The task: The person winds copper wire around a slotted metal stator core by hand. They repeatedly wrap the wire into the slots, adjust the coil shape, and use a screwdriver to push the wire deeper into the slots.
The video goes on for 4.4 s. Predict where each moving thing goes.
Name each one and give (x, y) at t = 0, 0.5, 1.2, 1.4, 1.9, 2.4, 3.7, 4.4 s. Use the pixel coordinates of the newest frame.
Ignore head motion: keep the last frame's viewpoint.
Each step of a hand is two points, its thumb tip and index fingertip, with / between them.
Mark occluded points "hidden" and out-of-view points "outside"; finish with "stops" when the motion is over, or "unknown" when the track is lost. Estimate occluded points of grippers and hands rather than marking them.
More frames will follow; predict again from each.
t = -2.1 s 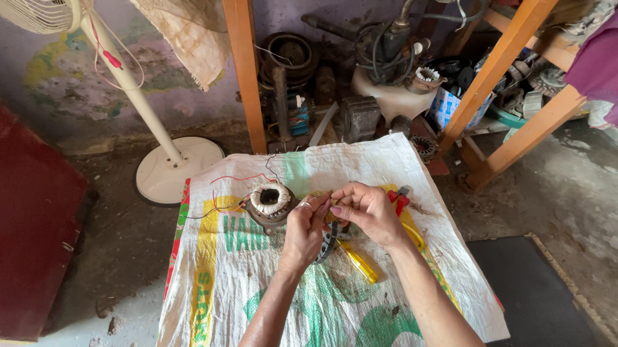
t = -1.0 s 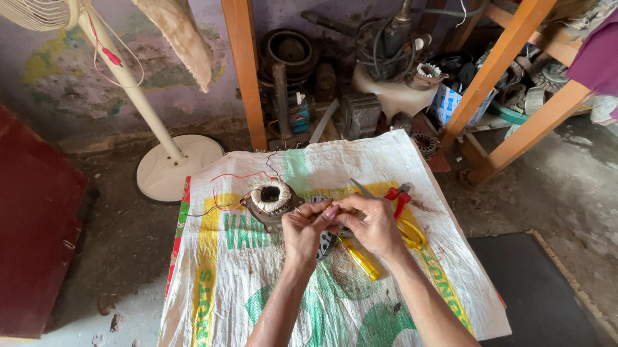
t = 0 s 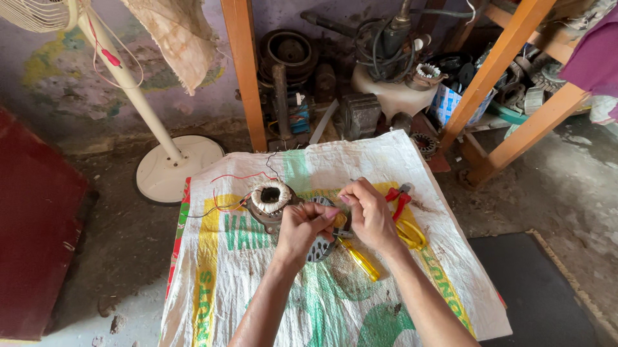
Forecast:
small copper wire bundle: (339, 220) (336, 183) (335, 197) (333, 197) (318, 195) (324, 202) (317, 205) (323, 206)
left hand: (334, 211)/(337, 214) (329, 182)/(330, 176) (328, 193)/(330, 193) (324, 192)/(326, 192) (309, 191)/(313, 190) (314, 198)/(319, 196) (309, 203)/(314, 198) (318, 197)/(320, 199)
right hand: (350, 199)/(343, 198) (339, 213)/(337, 211) (343, 226)/(338, 224) (343, 220)/(333, 217) (329, 221)/(322, 218) (340, 220)/(328, 218) (326, 217)/(329, 216) (325, 197)/(328, 199)

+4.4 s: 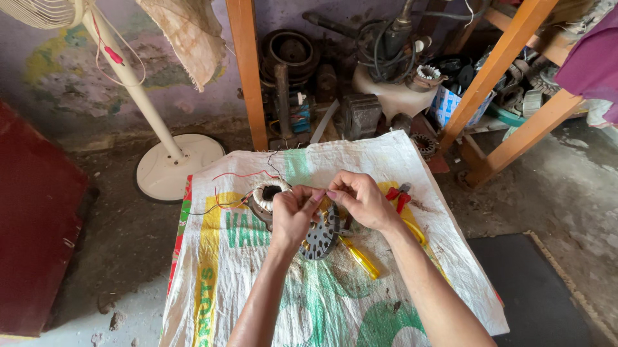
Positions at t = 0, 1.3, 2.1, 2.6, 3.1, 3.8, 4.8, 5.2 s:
small copper wire bundle: (324, 204) (328, 206) (330, 218) (332, 210) (345, 205) (344, 220) (357, 229) (362, 232)
left hand: (320, 196)/(322, 198) (324, 193)/(324, 189) (328, 209)/(330, 209) (323, 204)/(318, 201) (343, 253)/(309, 213) stops
right hand: (327, 195)/(330, 198) (334, 222)/(330, 219) (338, 215)/(337, 214) (335, 215)/(332, 201) (342, 210)/(339, 205) (349, 226)/(339, 211) (362, 206)/(360, 204) (362, 234)/(361, 235)

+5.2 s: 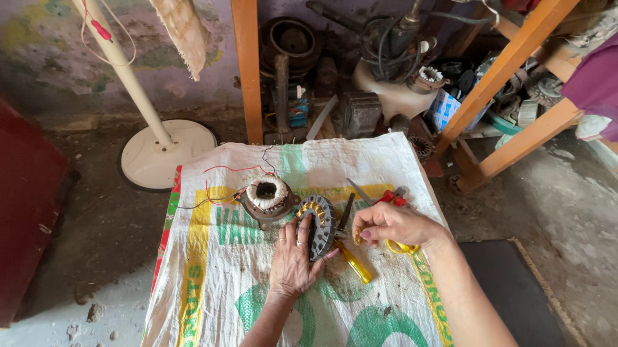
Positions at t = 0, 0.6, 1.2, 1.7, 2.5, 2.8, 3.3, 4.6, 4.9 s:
small copper wire bundle: (358, 237) (339, 194) (341, 224) (343, 212) (339, 236) (338, 230) (325, 202) hidden (354, 227)
right hand: (358, 239)/(356, 239) (341, 201)/(341, 195) (347, 229)/(343, 225) (348, 219)/(348, 216) (347, 233)/(341, 233) (343, 228)/(341, 230) (335, 206)/(335, 210) (347, 223)/(348, 218) (355, 232)/(353, 230)

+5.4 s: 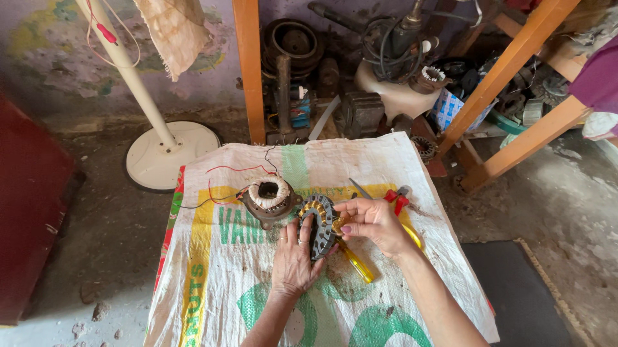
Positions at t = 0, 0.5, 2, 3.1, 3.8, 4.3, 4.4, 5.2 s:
small copper wire bundle: (339, 225) (337, 198) (344, 238) hidden (332, 227) (339, 223) (329, 230) (335, 235)
right hand: (344, 230)/(337, 209) (339, 203)/(338, 200) (349, 235)/(344, 235) (355, 214)/(350, 215) (338, 225)/(333, 222) (340, 223)/(337, 222) (336, 228)/(333, 226) (367, 220)/(363, 226)

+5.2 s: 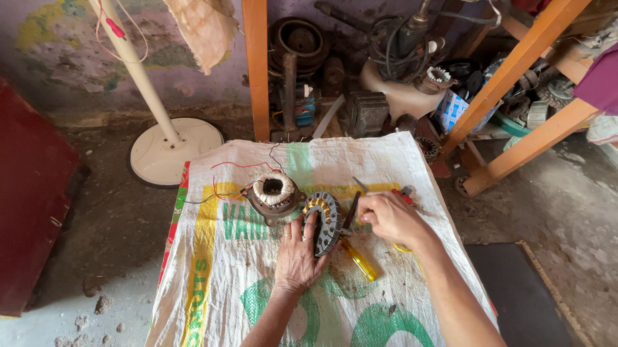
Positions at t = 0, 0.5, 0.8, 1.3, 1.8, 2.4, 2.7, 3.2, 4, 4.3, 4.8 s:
small copper wire bundle: (340, 232) (344, 235) (332, 213) (340, 184) (355, 240) (331, 208) (328, 202) (329, 186) (354, 239) (338, 216) (326, 214)
left hand: (335, 247)/(309, 209) (330, 252)/(311, 209) (331, 251)/(310, 209) (333, 249)/(310, 209) (332, 249)/(310, 209) (333, 249)/(310, 209) (333, 249)/(310, 210) (335, 248)/(309, 210) (334, 249)/(311, 208) (336, 248)/(310, 209) (330, 222)/(321, 210)
right hand: (371, 218)/(367, 224) (351, 233)/(350, 231) (342, 214)/(338, 213) (346, 183)/(344, 183) (357, 239)/(358, 236) (339, 211)/(337, 209) (337, 200)/(334, 198) (337, 185)/(334, 184) (354, 232)/(351, 228) (346, 214)/(338, 204) (338, 215)/(337, 208)

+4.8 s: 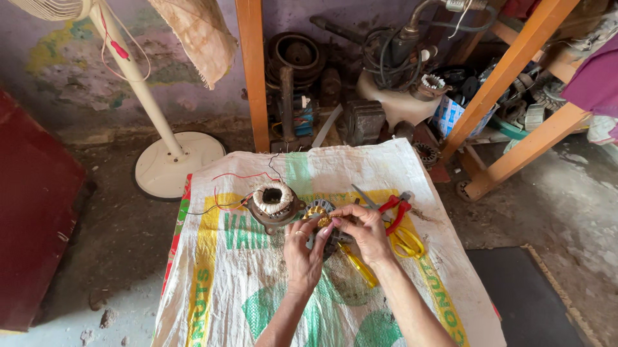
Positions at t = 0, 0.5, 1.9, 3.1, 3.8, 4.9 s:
small copper wire bundle: (323, 222) (320, 220) (310, 210) hidden (324, 204) hidden
left hand: (327, 229)/(318, 218) (319, 223)/(325, 227) (314, 206)/(316, 205) (313, 238)/(314, 237) (329, 207)/(327, 206) (353, 213)/(357, 205)

